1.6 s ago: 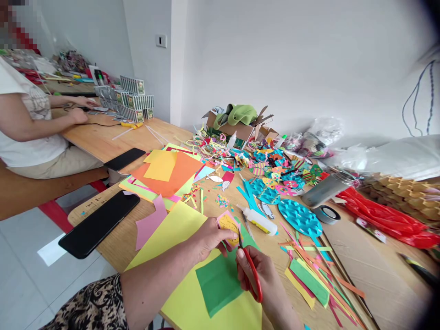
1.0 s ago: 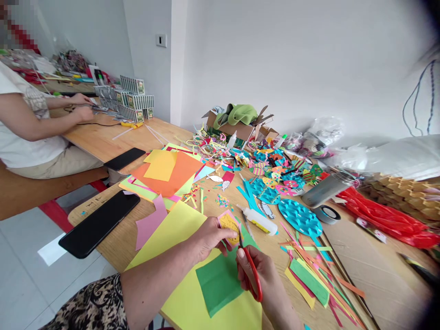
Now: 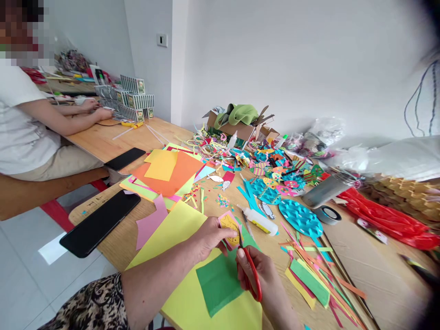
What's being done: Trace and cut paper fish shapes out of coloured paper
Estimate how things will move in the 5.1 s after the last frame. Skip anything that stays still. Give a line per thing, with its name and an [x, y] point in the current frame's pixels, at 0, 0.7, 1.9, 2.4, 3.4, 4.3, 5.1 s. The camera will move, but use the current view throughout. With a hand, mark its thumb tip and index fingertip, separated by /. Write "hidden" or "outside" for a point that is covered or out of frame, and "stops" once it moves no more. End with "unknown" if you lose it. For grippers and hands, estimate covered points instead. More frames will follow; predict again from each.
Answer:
yellow fish template held on pink paper: [230, 226] [230, 227] [231, 229] [231, 230] [231, 231] [233, 233] [236, 241]
right hand: [231, 251]/[239, 266] [230, 252]/[240, 267] [230, 252]/[240, 267] [231, 252]/[238, 266] [231, 252]/[241, 267] [241, 246]/[240, 271] [244, 249]/[239, 269]

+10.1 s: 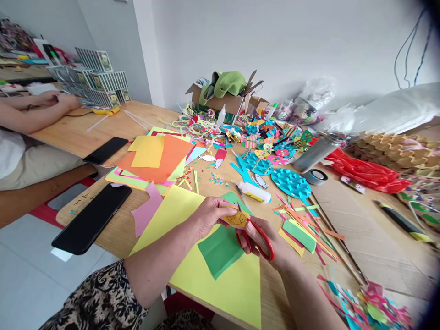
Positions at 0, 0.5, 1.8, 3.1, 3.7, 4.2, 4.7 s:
right hand: [243, 224]/[243, 238] [244, 222]/[244, 237] [240, 225]/[240, 237] [234, 229]/[241, 237] [234, 227]/[242, 235] [234, 225]/[243, 235] [235, 224]/[242, 238]

